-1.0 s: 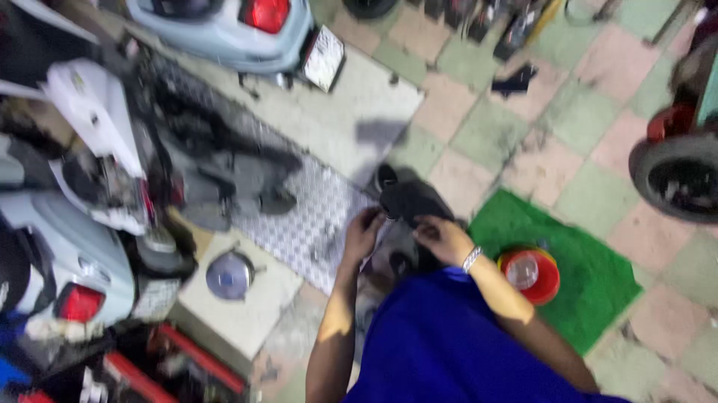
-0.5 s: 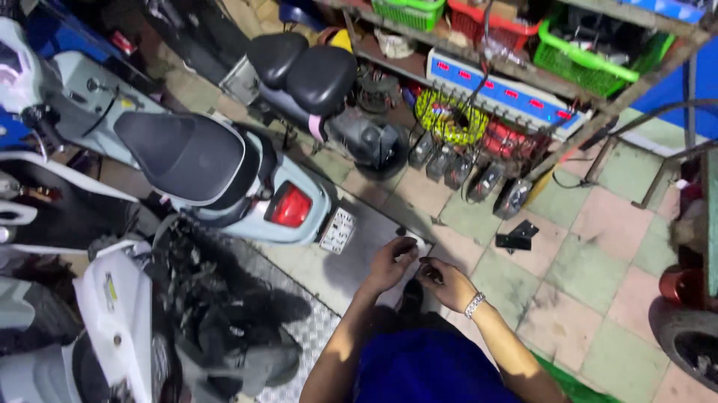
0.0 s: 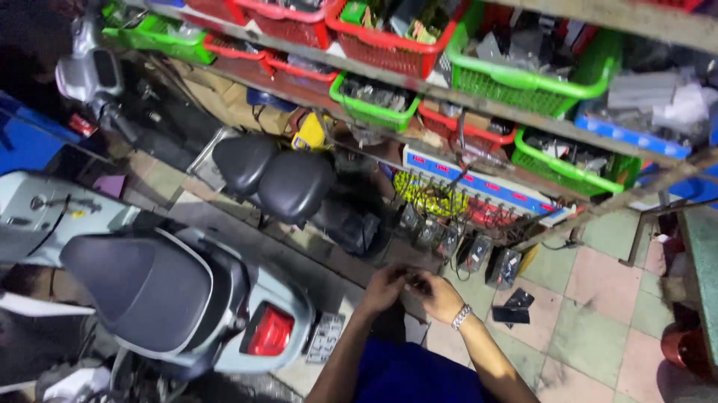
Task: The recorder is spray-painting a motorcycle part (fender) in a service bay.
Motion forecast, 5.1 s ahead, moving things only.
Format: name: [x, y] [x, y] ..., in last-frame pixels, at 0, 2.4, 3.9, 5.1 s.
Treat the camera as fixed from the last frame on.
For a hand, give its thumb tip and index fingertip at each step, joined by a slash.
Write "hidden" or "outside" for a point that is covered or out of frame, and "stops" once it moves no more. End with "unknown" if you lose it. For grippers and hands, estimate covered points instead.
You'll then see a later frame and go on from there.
gold and purple spray paint can: hidden hidden [348, 158] outside
left hand: [405, 278]/[409, 267] outside [321, 240]/[315, 236] outside
right hand: [408, 293]/[410, 285] [398, 147]/[396, 138] [353, 170]/[336, 147] outside

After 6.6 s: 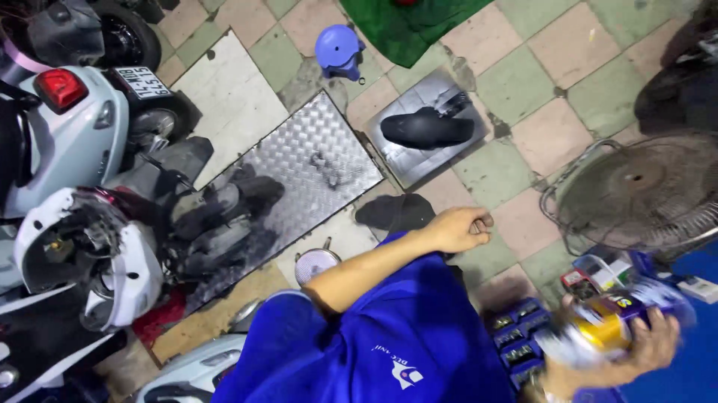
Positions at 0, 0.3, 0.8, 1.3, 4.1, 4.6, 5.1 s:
gold and purple spray paint can: [615, 321] [670, 327] [680, 350] [683, 395] [610, 253] stops
metal floor fan with power cord: [639, 196] [639, 196] [639, 196] [639, 196] [632, 155] [607, 139] [604, 135]
left hand: [488, 241]/[489, 226] [525, 270]/[524, 253] [567, 250]/[571, 238] [612, 255]/[614, 250] [713, 228]/[712, 222] [679, 234]/[674, 228] [664, 243]/[656, 237]
right hand: [565, 303]/[656, 322] [680, 340]/[699, 308] [704, 382]/[695, 358] outside/[697, 393] [614, 245]/[610, 253] stops

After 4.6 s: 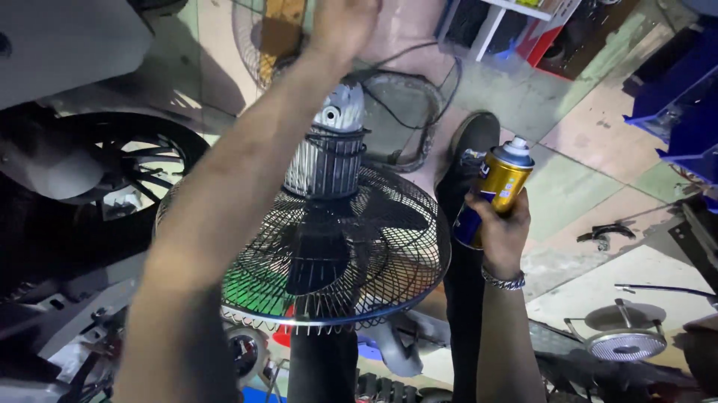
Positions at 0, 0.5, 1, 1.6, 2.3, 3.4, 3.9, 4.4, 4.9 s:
gold and purple spray paint can: [491, 193] [494, 188] [498, 232] [492, 291] [482, 269] [474, 255] [475, 253] [473, 256] [472, 250]
metal floor fan with power cord: [314, 218] [313, 221] [332, 240] [325, 218] [319, 223] [326, 226] [320, 222] [319, 225] hidden
left hand: outside outside/[405, 3] [319, 231]/[330, 169] [356, 215]/[359, 187] [374, 119]/[373, 115] [269, 144]/[276, 137] [182, 171]/[174, 164] [311, 206]/[293, 181] unknown
right hand: [472, 198]/[495, 179] [473, 194]/[495, 173] [487, 238]/[491, 216] [484, 298]/[488, 270] [481, 274]/[478, 257] [471, 257]/[471, 243] stops

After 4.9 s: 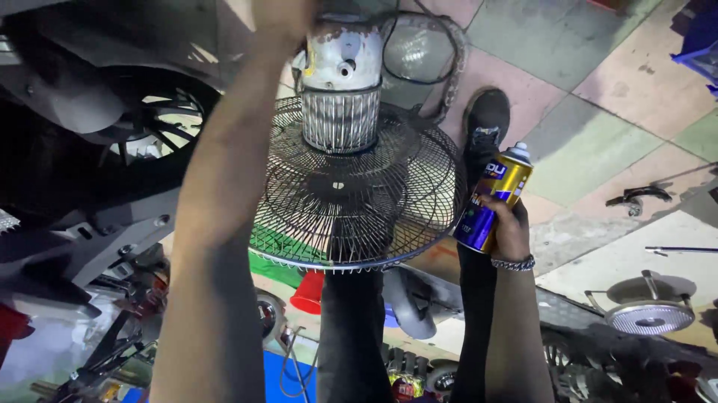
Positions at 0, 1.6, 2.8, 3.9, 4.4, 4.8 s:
gold and purple spray paint can: [492, 199] [503, 197] [340, 354] [142, 299] [133, 267] [133, 269]
metal floor fan with power cord: hidden [319, 179] [306, 306] [189, 289] [185, 267] [188, 257]
right hand: [488, 201]/[490, 187] [494, 200]/[492, 177] [348, 390]/[342, 334] [142, 310]/[148, 289] [135, 277]/[140, 259] [136, 276]/[141, 261]

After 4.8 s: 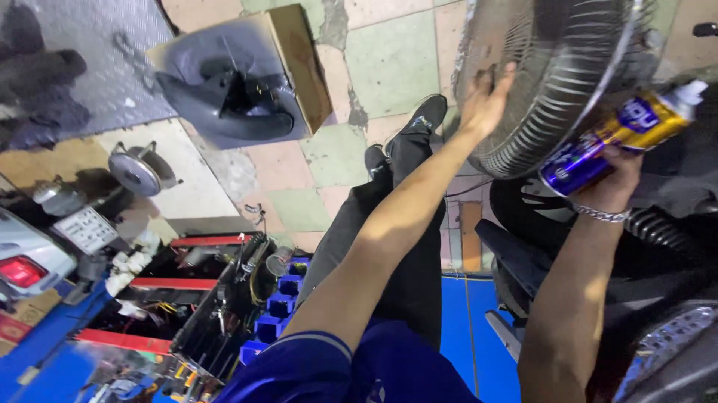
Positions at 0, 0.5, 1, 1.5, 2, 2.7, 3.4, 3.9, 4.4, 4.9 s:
gold and purple spray paint can: [617, 140] [542, 207] [443, 251] [404, 270] [308, 308] [118, 303] [78, 198] [63, 191] [86, 182] [213, 196]
metal floor fan with power cord: [550, 78] [496, 132] [407, 162] [364, 197] [294, 252] [137, 243] [94, 137] [77, 130] [97, 143] [166, 146]
left hand: [507, 66]/[484, 64] [467, 132]/[442, 108] [380, 191]/[369, 180] [335, 221]/[333, 215] [276, 266]/[286, 267] [122, 269]/[134, 267] [36, 140]/[50, 136] [12, 158]/[23, 151] [9, 164]/[14, 163] [230, 188]/[236, 188]
right hand: [606, 148]/[618, 117] [530, 223]/[551, 191] [436, 259]/[445, 236] [401, 284]/[402, 266] [304, 317]/[307, 295] [114, 317]/[118, 296] [73, 205]/[79, 189] [55, 196]/[65, 182] [82, 191]/[87, 172] [210, 206]/[212, 184]

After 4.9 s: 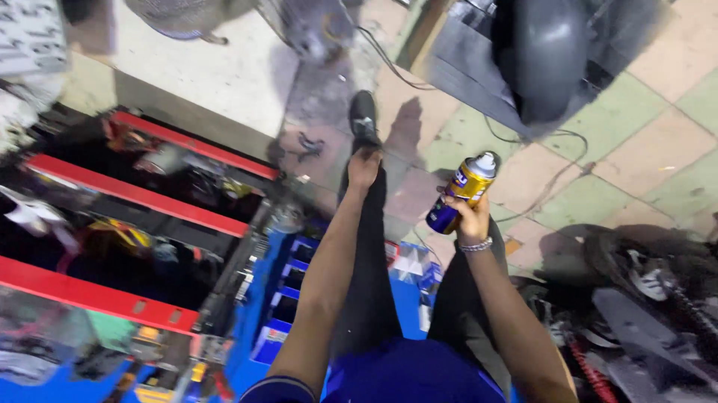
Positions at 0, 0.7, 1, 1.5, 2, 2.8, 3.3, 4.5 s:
gold and purple spray paint can: [462, 193] [684, 103] outside outside outside [660, 116] [496, 149] [473, 149]
paint-stained cardboard box: [527, 62] [527, 62] [527, 62] outside [569, 30] [501, 167] [403, 178] [386, 147]
black motorcycle fender: [546, 56] [546, 56] [546, 56] [546, 56] [565, 31] [507, 166] [402, 185] [377, 160]
left hand: [379, 150]/[376, 150] [470, 152]/[466, 154] [479, 111]/[458, 112] [495, 99]/[489, 96] [494, 87]/[472, 93] [486, 200]/[462, 199] [397, 203]/[381, 201] [388, 166]/[343, 161]
right hand: [448, 200]/[461, 173] [657, 110]/[686, 81] [686, 13]/outside outside outside [669, 140]/[636, 112] [500, 162]/[483, 146] [468, 158]/[467, 147]

